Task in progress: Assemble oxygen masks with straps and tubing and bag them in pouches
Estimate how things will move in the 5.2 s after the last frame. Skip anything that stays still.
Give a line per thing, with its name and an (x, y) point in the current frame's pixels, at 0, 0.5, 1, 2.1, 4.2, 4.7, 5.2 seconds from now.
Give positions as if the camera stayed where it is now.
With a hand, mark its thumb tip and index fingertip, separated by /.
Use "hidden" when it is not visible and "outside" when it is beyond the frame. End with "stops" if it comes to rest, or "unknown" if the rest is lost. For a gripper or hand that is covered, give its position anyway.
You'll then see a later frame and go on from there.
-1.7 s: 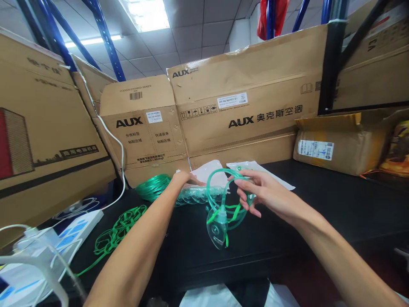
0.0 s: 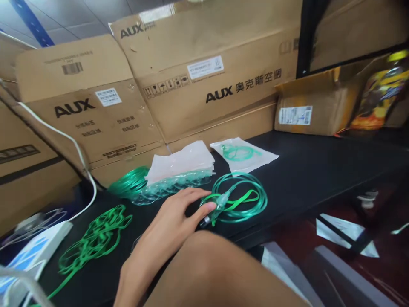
clear green oxygen mask: (208, 211) (206, 209) (197, 224) (192, 221) (173, 229) stops
coiled green tubing: hidden (235, 197) (234, 212) (231, 220) (256, 227) (218, 194) (204, 189)
green elastic strap: (238, 201) (236, 199) (224, 213) (219, 218) (185, 203) stops
left hand: (214, 204)/(214, 194) (222, 208)/(220, 198) (217, 221)/(214, 199) (211, 208)/(205, 203) (233, 210)/(228, 187) (191, 189)/(198, 190) (181, 183)/(184, 194)

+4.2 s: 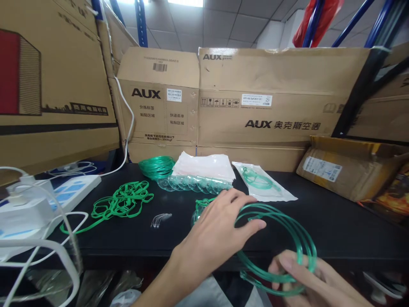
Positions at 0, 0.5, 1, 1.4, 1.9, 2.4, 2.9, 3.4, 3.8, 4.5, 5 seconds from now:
clear green oxygen mask: (199, 214) (199, 214) (199, 214) (199, 214) (199, 214) (199, 214) (208, 215) (217, 201) (223, 198) (226, 205) (232, 200)
coiled green tubing: (276, 248) (247, 206) (236, 196) (216, 175) (158, 150) (157, 162) stops
green elastic strap: (203, 204) (203, 204) (203, 204) (203, 204) (203, 204) (203, 204) (215, 200) (219, 208) (224, 203) (224, 206) (233, 199)
left hand: (265, 223)/(260, 203) (232, 191)/(232, 195) (221, 184)/(217, 194) (200, 165)/(203, 162) (148, 140)/(151, 142) (151, 146)/(145, 145) (209, 207)/(206, 207) (219, 183)/(215, 205) (221, 191)/(217, 203) (225, 199)/(222, 206) (229, 200)/(226, 210)

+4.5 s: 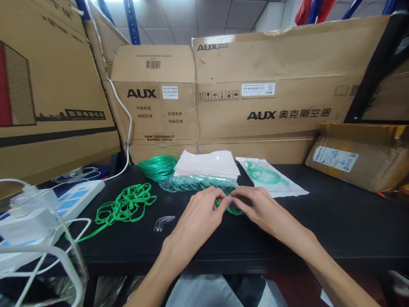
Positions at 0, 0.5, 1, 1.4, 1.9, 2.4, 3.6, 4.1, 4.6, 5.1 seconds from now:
clear green oxygen mask: (231, 205) (237, 199) (240, 198) (240, 200) (236, 209) (258, 207) (262, 204) (263, 204) (259, 204) (240, 188)
green elastic strap: (228, 206) (238, 198) (229, 201) (243, 206) (226, 219) (214, 210) (223, 219) (138, 187) (134, 199) (134, 199)
left hand: (229, 198)/(227, 206) (234, 200)/(231, 210) (242, 205)/(237, 197) (238, 206)/(242, 208) (234, 197)/(241, 204) (205, 182)/(204, 187) (217, 214)/(218, 215) (142, 182)/(139, 177) (222, 209)/(220, 204) (249, 206)/(243, 209)
right hand: (233, 200)/(227, 200) (243, 190)/(244, 196) (251, 195)/(250, 196) (246, 198)/(243, 196) (247, 200)/(234, 205) (273, 198)/(269, 209) (256, 193)/(257, 202) (262, 187)/(260, 192) (259, 203)/(256, 199) (247, 189)/(240, 161)

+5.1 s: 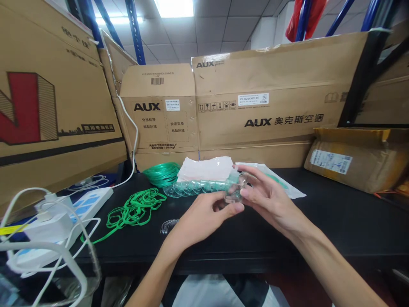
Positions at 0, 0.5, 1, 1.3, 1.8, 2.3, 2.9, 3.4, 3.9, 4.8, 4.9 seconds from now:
clear green oxygen mask: (236, 191) (232, 186) (230, 190) (230, 194) (235, 200) (238, 196) (240, 196) (233, 198) (236, 198) (232, 215) (233, 214)
metal nose clip: hidden (226, 183) (228, 190) (229, 195) (231, 201) (239, 195) (238, 194) (228, 192) (227, 196) (203, 200) (198, 207)
left hand: (245, 206)/(241, 211) (227, 186)/(230, 185) (225, 188)/(230, 190) (227, 195)/(232, 197) (233, 199)/(237, 191) (234, 190)/(229, 188) (242, 200)/(240, 201) (230, 197)/(235, 189) (229, 203)/(232, 188) (205, 204)/(204, 200) (199, 212)/(197, 207)
right hand: (242, 191)/(236, 167) (236, 187)/(231, 172) (234, 191)/(228, 180) (234, 194)/(229, 182) (236, 198)/(227, 185) (238, 190)/(231, 178) (237, 192)/(230, 180) (235, 200)/(225, 185) (238, 199)/(230, 185) (236, 213)/(230, 206) (236, 214)/(231, 207)

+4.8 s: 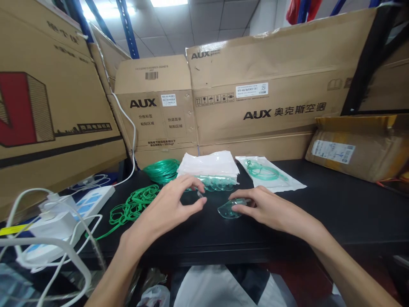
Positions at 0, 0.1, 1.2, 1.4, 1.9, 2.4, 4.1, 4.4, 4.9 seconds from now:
clear green oxygen mask: (232, 208) (233, 208) (243, 204) (249, 182) (229, 180) (229, 182) (235, 183) stops
metal nose clip: (201, 194) (196, 202) (172, 221) stops
white and clear pouch: (269, 173) (269, 173) (269, 173) (269, 173) (269, 173) (269, 173) (299, 189) (305, 193) (326, 210)
clear oxygen mask with green strap: (254, 166) (254, 166) (254, 166) (254, 166) (254, 166) (254, 166) (266, 176) (280, 184) (294, 193)
coiled green tubing: (265, 172) (265, 172) (265, 172) (265, 172) (265, 172) (265, 172) (311, 191) (302, 193) (323, 207)
left hand: (204, 199)/(203, 195) (199, 207)/(197, 202) (176, 213)/(172, 215) (196, 194)/(193, 191) (220, 182)/(220, 176) (218, 182)/(219, 177) (311, 193)/(305, 192) (382, 229)/(358, 225) (278, 178)/(269, 176)
right hand: (235, 207)/(230, 200) (235, 207)/(231, 200) (246, 205)/(242, 201) (249, 181)/(245, 178) (237, 177)/(229, 172) (236, 181)/(225, 175) (325, 208)/(309, 198) unknown

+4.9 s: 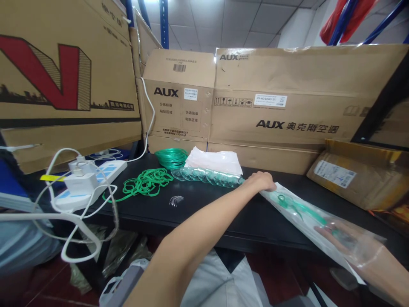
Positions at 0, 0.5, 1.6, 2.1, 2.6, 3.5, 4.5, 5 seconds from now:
white and clear pouch: (313, 222) (274, 183) (216, 157) (212, 158) stops
clear oxygen mask with green strap: (288, 203) (280, 200) (263, 204) (224, 204) (216, 201) (229, 203) (225, 210) (213, 191)
coiled green tubing: (311, 219) (303, 218) (291, 227) (252, 219) (234, 214) (233, 221) (232, 217) (234, 212)
left hand: (276, 186)/(268, 182) (254, 149)/(249, 149) (211, 162)/(207, 156) (229, 172)/(226, 167) (221, 188)/(220, 195) (237, 210)/(231, 203) (232, 203)/(227, 210) (221, 192)/(221, 198)

